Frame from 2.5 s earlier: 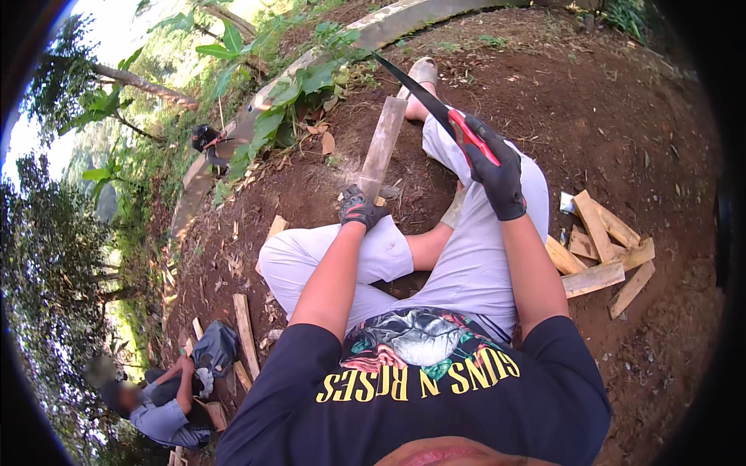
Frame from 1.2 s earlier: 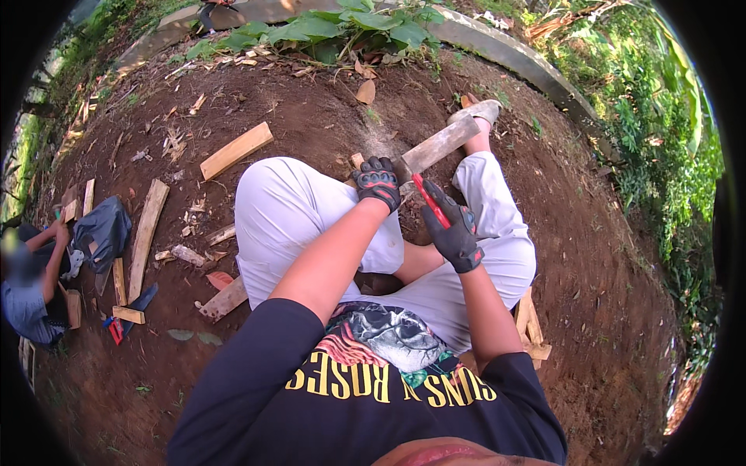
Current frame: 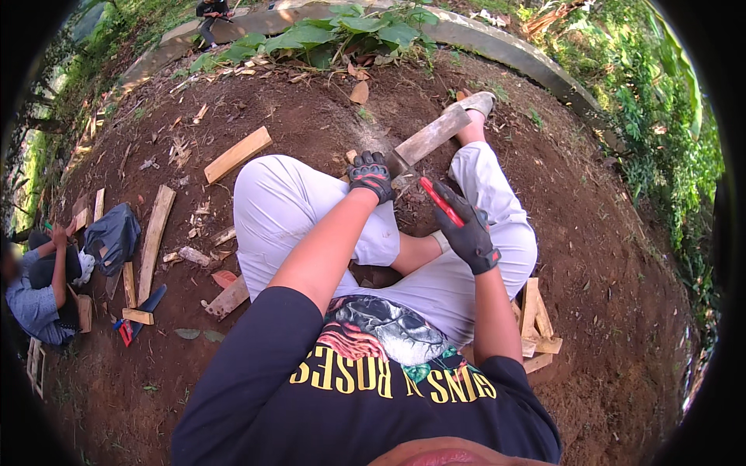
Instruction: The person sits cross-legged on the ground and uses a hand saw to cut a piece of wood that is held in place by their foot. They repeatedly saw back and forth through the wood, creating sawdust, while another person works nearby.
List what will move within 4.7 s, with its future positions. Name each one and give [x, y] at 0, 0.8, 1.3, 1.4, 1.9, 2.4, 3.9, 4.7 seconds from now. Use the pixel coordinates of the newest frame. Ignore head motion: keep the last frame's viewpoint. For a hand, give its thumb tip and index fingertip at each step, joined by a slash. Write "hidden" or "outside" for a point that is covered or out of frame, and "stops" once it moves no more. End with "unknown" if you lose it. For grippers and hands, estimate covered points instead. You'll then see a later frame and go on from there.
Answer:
hand saw with red handle: [422, 182] [398, 151] [439, 212] [414, 182] [437, 208] [390, 148] [444, 210] [457, 224]
left hand: [393, 194]/[377, 158] [382, 190]/[367, 163] [384, 199]/[362, 163] stops
right hand: [438, 214]/[438, 188] [408, 180]/[409, 155] [452, 249]/[454, 220] [429, 215]/[429, 191] [448, 243]/[449, 216] [396, 179]/[395, 151] [457, 244]/[458, 218] [473, 261]/[473, 234]

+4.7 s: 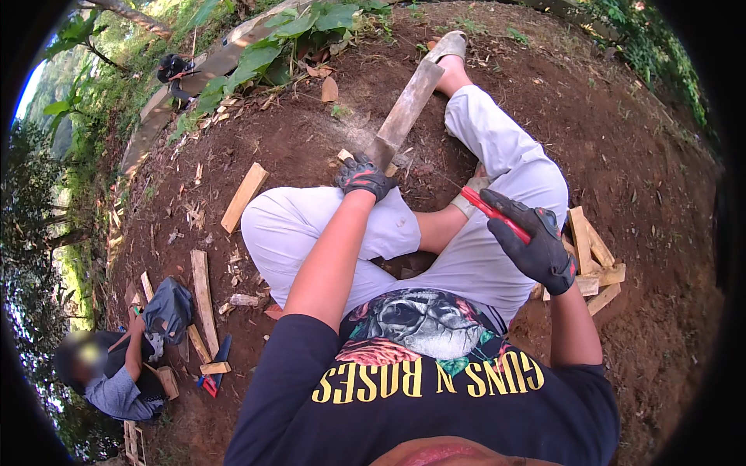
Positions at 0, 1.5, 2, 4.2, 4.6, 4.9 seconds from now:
hand saw with red handle: [460, 190] [369, 136] [420, 162] [378, 144] [385, 143] [456, 193]
left hand: [396, 182]/[357, 154] [395, 177]/[362, 150] [388, 173]/[364, 155] [401, 170]/[380, 153] [396, 166]/[373, 145] [392, 182]/[349, 152]
right hand: [491, 224]/[482, 193] [396, 155]/[387, 134] [452, 183]/[440, 159] [403, 178]/[394, 151] [405, 169]/[395, 148] [483, 230]/[474, 201]

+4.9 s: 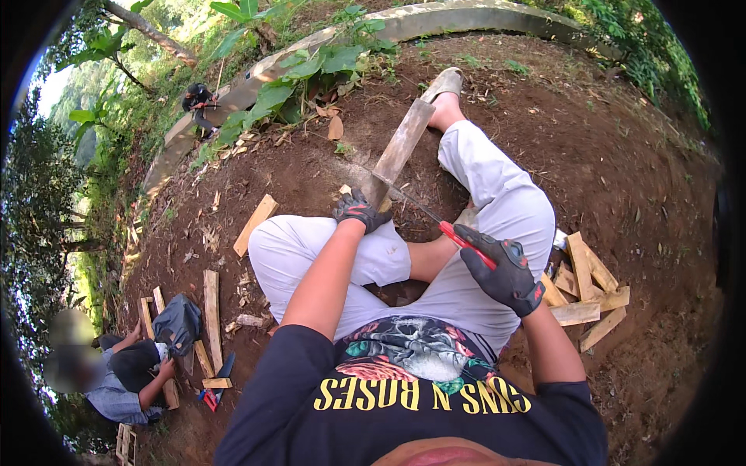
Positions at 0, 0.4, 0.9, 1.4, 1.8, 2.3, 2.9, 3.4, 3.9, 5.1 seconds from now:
hand saw with red handle: [438, 221] [351, 160] [435, 223] [371, 178] [432, 223] [368, 170] [380, 178] [442, 221] [357, 161] [449, 221]
right hand: [465, 256]/[455, 228] [369, 178]/[360, 161] [459, 256]/[447, 225] [395, 200]/[385, 179] [455, 254]/[445, 226] [387, 189]/[379, 169] [400, 201]/[395, 182] [465, 249]/[456, 224] [375, 177]/[372, 160] [472, 247]/[464, 221]

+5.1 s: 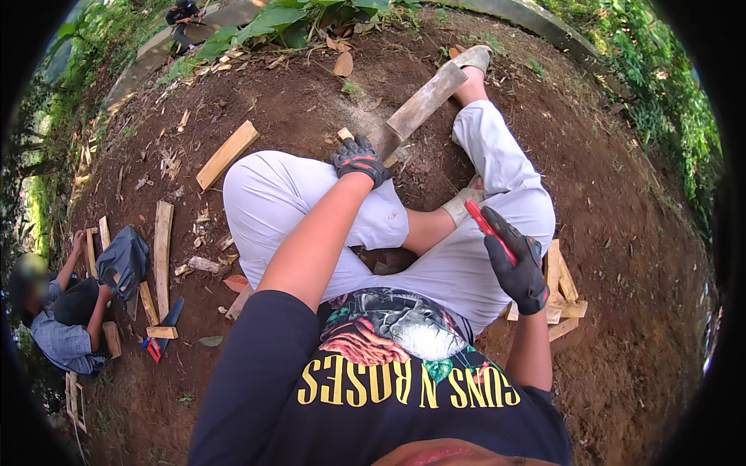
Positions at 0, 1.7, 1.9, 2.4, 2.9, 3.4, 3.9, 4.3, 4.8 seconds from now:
hand saw with red handle: [466, 202] [447, 181] [445, 182] [404, 136] [406, 140] [469, 199] [391, 123] [463, 195] [408, 136]
right hand: [484, 235]/[482, 207] [469, 214]/[465, 187] [464, 211]/[459, 186] [424, 163]/[420, 140] [428, 169]/[423, 147] [493, 233]/[488, 208] [415, 151]/[412, 129] [489, 227]/[483, 201] [433, 164]/[429, 140]

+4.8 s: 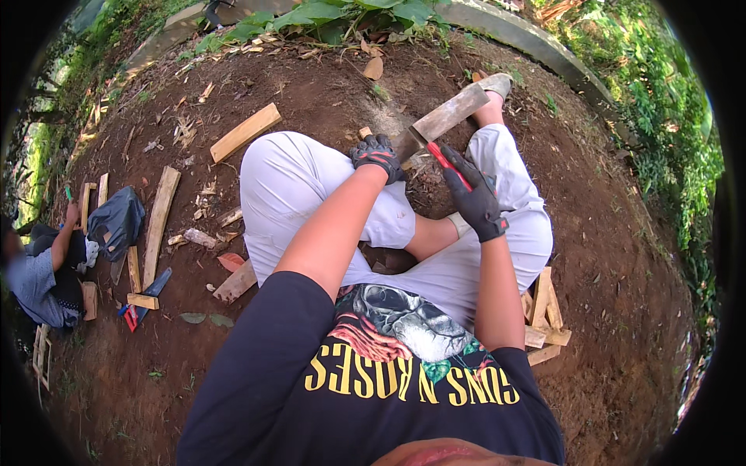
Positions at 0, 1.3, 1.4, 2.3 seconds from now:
hand saw with red handle: [429, 144] [430, 158] [407, 125] [399, 115]
right hand: [449, 174]/[448, 152] [448, 190]/[447, 167] [424, 155]/[424, 134] [410, 139]/[406, 119]

